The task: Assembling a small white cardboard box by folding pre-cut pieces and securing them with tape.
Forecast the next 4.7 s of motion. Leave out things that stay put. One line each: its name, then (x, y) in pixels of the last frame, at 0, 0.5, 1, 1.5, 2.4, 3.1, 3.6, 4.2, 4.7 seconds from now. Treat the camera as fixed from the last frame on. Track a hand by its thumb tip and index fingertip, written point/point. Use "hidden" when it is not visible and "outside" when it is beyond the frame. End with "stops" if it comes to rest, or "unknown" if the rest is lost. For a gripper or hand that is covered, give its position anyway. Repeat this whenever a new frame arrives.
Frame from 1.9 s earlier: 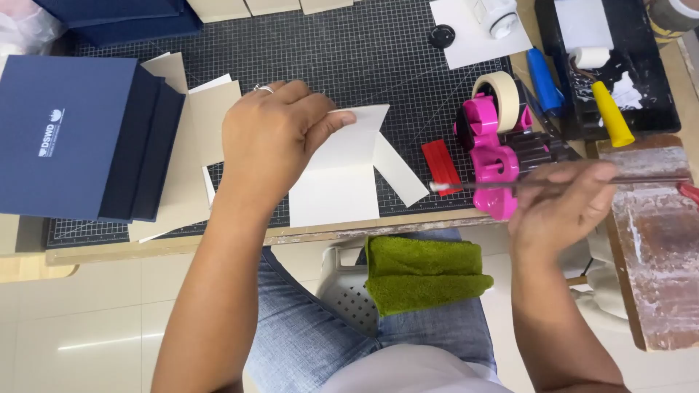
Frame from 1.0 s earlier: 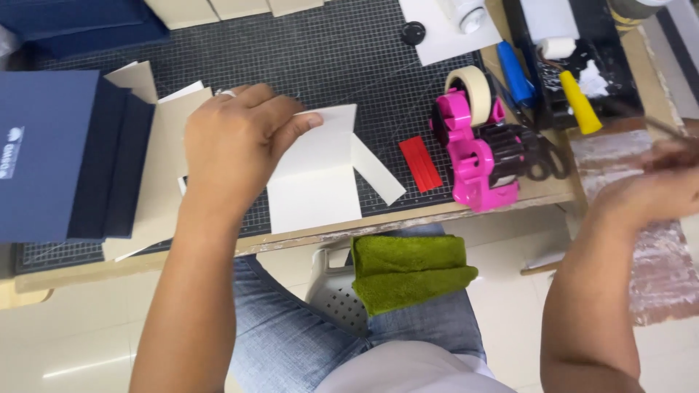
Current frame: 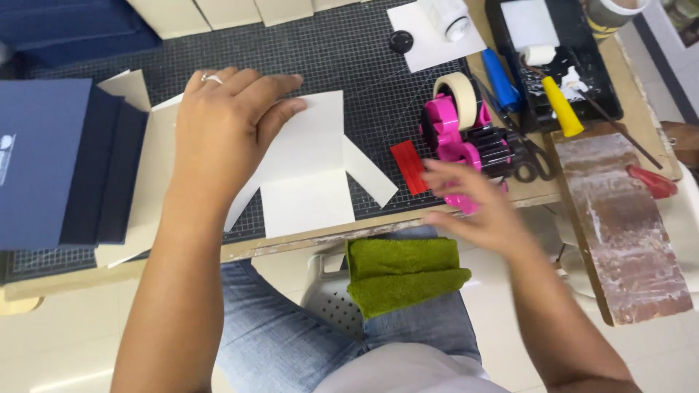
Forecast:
white cardboard box: (303, 169) (281, 165) (282, 167) (287, 166) (285, 166) (287, 170) (303, 171) (295, 182) (278, 154)
left hand: (305, 100)/(296, 81) (340, 194)/(331, 155) (352, 189)/(340, 146) (363, 214)/(358, 171) (370, 285)/(388, 269) (395, 285)/(389, 287) (313, 181)/(317, 90) (299, 151)/(322, 139) (299, 165)/(329, 140)
right hand: (425, 219)/(425, 163) (364, 189)/(359, 155) (363, 197)/(357, 170) (365, 199)/(361, 168) (360, 198)/(360, 163) (371, 209)/(374, 166) (381, 213)/(383, 183) (356, 224)/(369, 142) (334, 220)/(358, 125)

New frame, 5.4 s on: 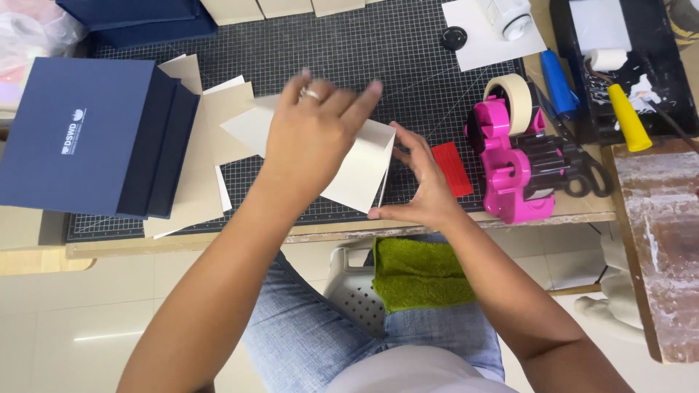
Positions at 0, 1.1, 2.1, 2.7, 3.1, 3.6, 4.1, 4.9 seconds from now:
white cardboard box: (344, 158) (339, 141) (337, 140) (327, 145) stops
left hand: (350, 117)/(376, 89) (413, 107)/(412, 96) (348, 161)/(370, 140) (349, 183)/(372, 153) (352, 185)/(373, 156) (351, 185)/(375, 157) (350, 185)/(376, 161) (367, 209)/(372, 171)
right hand: (370, 218)/(394, 127) (366, 218)/(394, 131) (363, 217)/(398, 127) (360, 214)/(397, 128) (359, 214)/(396, 128) (358, 213)/(397, 129) (358, 214)/(397, 129) (360, 213)/(400, 143)

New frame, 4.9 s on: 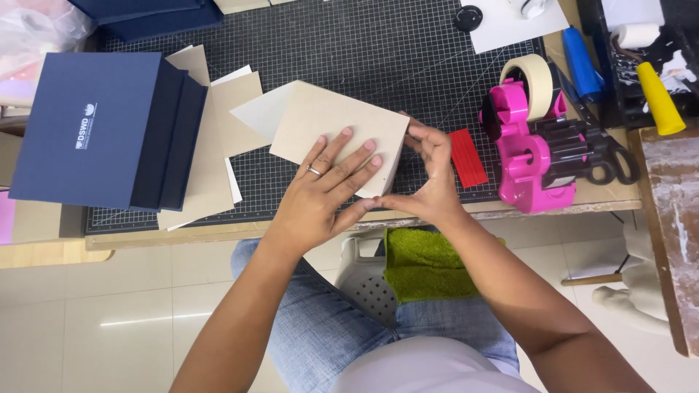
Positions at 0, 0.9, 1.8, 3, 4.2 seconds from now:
right hand: (372, 205)/(413, 132) (374, 200)/(399, 166) (373, 199)/(398, 168) (375, 197)/(400, 163) (374, 197)/(410, 157)

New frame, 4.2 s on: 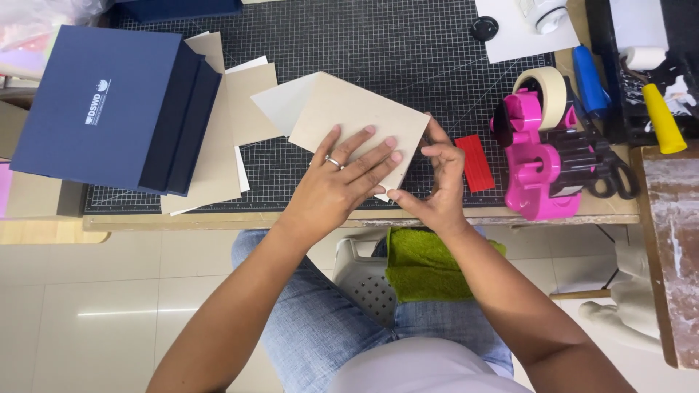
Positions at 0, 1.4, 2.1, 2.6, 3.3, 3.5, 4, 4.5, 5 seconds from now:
left hand: (389, 188)/(401, 158) (396, 185)/(404, 159) (396, 186)/(404, 160) (406, 193)/(406, 158) (407, 192)/(408, 158) (405, 191)/(407, 158) stops
right hand: (389, 191)/(427, 153) (390, 193)/(424, 150) (390, 195)/(423, 148) (391, 193)/(423, 148) (386, 214)/(411, 170) (381, 229)/(398, 189) (619, 134)/(611, 125) (597, 129)/(597, 139) (632, 105)/(585, 125)

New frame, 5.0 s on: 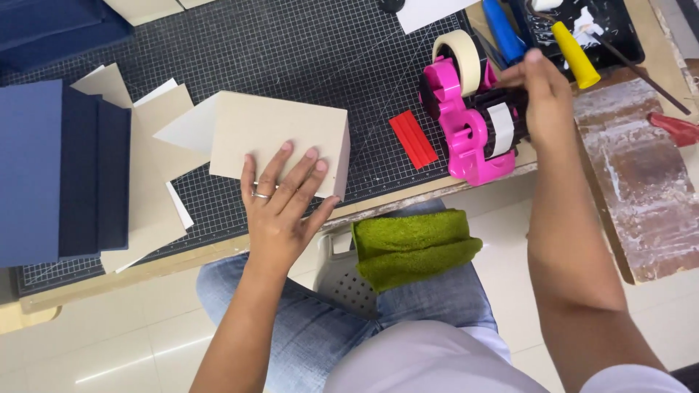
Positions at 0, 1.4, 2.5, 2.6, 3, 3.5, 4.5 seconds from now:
pink tape dispenser: (473, 110) (454, 95) stops
piece of masking tape: hidden (460, 78) (339, 174) (339, 175) (335, 174) (331, 172) (330, 176)
left hand: (338, 191)/(326, 165) (340, 189)/(325, 163) (338, 190)/(334, 164) (339, 190)/(335, 163) (328, 182)/(335, 161) stops
right hand: (538, 52)/(504, 79) (469, 61)/(485, 76) (355, 183)/(345, 175) (356, 183)/(346, 175) (346, 177)/(343, 177) (339, 173)/(341, 176) (347, 167)/(360, 159)

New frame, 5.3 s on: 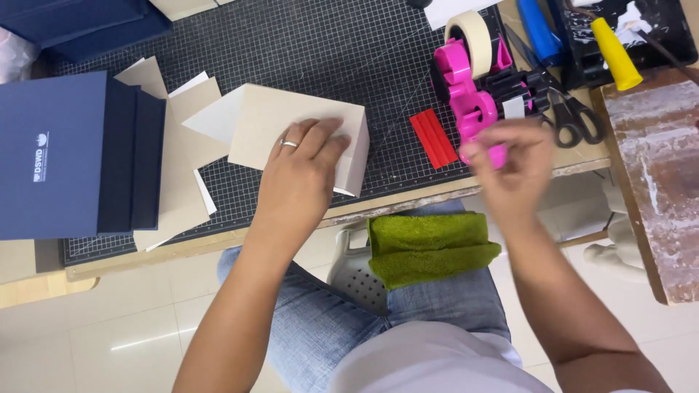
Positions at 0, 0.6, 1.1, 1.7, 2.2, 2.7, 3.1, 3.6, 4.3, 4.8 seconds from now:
piece of masking tape: hidden hidden hidden (504, 89) (471, 97) (364, 142) (360, 144) stops
left hand: (330, 152)/(348, 138) (335, 139)/(345, 108) (334, 141)/(345, 108) (337, 136)/(349, 108) (339, 133)/(350, 110) (336, 132)/(350, 114) (341, 137)/(351, 114) (343, 152)/(351, 116) (350, 130)/(351, 116) (357, 149)/(351, 119)
right hand: (461, 142)/(486, 133) (553, 62)/(533, 71) (538, 58)/(531, 74) (513, 74)/(531, 87) (489, 93)/(493, 93) (381, 154)/(374, 145) (377, 153)/(370, 146) (376, 153)/(369, 149) (367, 148)/(367, 152) (361, 149)/(364, 153)

